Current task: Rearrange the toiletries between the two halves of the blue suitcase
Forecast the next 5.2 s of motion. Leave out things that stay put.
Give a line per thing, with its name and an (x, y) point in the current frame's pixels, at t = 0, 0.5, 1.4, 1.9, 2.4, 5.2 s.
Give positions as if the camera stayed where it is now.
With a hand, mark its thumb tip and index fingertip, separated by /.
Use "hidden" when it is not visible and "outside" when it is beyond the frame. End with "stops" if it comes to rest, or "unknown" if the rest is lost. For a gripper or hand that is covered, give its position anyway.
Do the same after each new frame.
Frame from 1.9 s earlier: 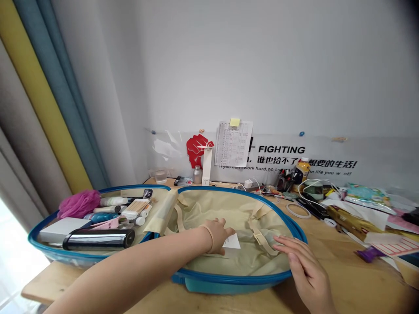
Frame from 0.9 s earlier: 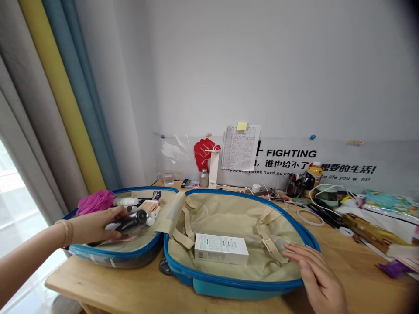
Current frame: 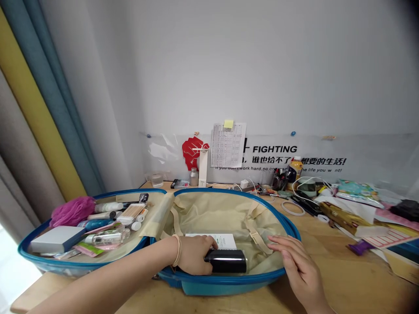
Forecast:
glossy black flask: (219, 261) (215, 264) (185, 268) stops
white box with blue side: (58, 239) (58, 239) (59, 238) (60, 238) (83, 201) (242, 250)
left hand: (212, 272)/(215, 249) (207, 282)/(212, 248) (117, 207)/(122, 212) (61, 237)/(68, 229) (86, 204)/(78, 194) unknown
right hand: (282, 250)/(268, 248) (281, 250)/(267, 248) (278, 251)/(265, 249) (276, 250)/(264, 249) (277, 251)/(264, 249) (273, 251)/(261, 250)

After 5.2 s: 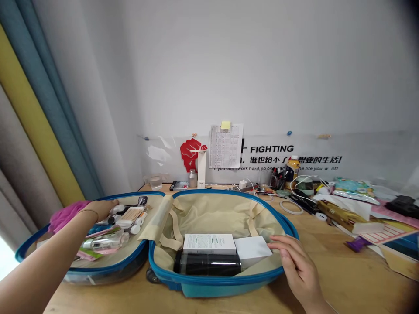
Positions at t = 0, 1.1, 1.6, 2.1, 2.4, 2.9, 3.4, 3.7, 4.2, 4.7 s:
white and green spray bottle: hidden (197, 226) (182, 229) stops
small blue spray bottle: (98, 229) (98, 229) (98, 229) (98, 229) (98, 229) (89, 230) (85, 212) (149, 194) (194, 215) (219, 216)
right hand: (282, 249)/(269, 248) (279, 249)/(267, 249) (277, 249)/(266, 249) (276, 250)/(265, 249) (276, 250)/(264, 248) (275, 250)/(263, 249) (272, 250)/(262, 248) stops

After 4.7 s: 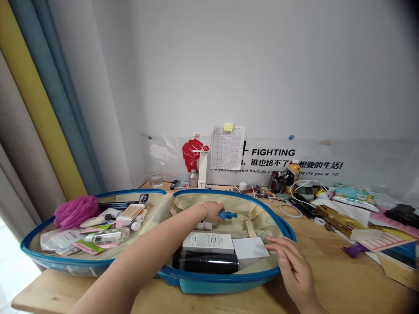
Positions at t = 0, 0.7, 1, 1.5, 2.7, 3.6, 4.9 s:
small blue spray bottle: (225, 215) (224, 227) stops
clear bottle: (106, 236) (106, 236) (106, 236) (106, 238) (193, 205) (197, 218) (187, 219)
right hand: (278, 250)/(266, 250) (277, 250)/(265, 249) (275, 250)/(264, 249) (274, 250)/(262, 249) (271, 251)/(260, 250) (269, 250)/(258, 249) (266, 250)/(256, 249)

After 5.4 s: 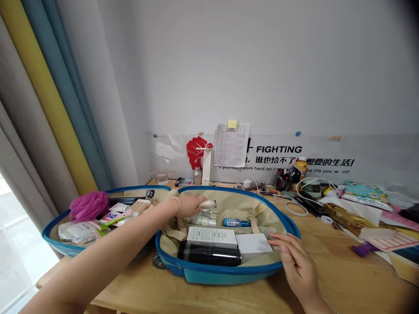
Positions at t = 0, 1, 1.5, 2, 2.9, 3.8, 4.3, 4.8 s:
cream cosmetic tube: (206, 204) (190, 224) stops
toothpaste tube: (115, 213) (115, 213) (115, 213) (115, 208) (114, 211) (222, 200) (227, 207) (230, 214)
left hand: (202, 212)/(204, 203) (175, 210)/(183, 208) (123, 216)/(120, 214) (123, 219)/(123, 214) (107, 218)/(119, 203) (225, 193)/(222, 194) unknown

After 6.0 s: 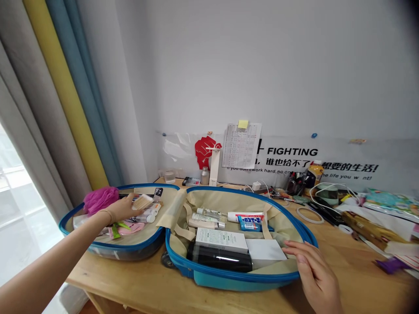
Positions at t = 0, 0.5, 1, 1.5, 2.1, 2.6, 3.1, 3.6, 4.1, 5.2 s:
box of cotton swabs: hidden (256, 243) (273, 255) (266, 250) stops
slim white bottle: (129, 204) (129, 204) (129, 204) (129, 204) (128, 204) (138, 189) (205, 213) (199, 216) stops
small peach and white box: (155, 207) (155, 207) (155, 207) (155, 207) (155, 207) (155, 207) (155, 207) (154, 206) (153, 206) (207, 200)

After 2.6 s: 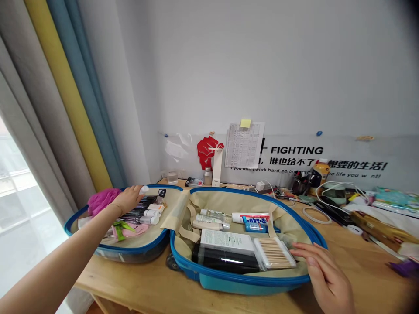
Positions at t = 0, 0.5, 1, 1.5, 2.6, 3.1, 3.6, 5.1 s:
slim white bottle: (142, 190) (210, 215) (204, 218) stops
small peach and white box: (156, 208) (156, 208) (156, 207) (157, 207) (212, 201) (214, 208) stops
small white bottle: (152, 214) (152, 214) (152, 214) (152, 214) (152, 214) (152, 214) hidden (202, 204)
left hand: (148, 197)/(147, 190) (210, 219)/(209, 210) (197, 202)/(197, 195) (156, 209)/(157, 204) (209, 202)/(208, 196) (210, 211)/(210, 204) (196, 193)/(196, 187) (203, 208)/(204, 201)

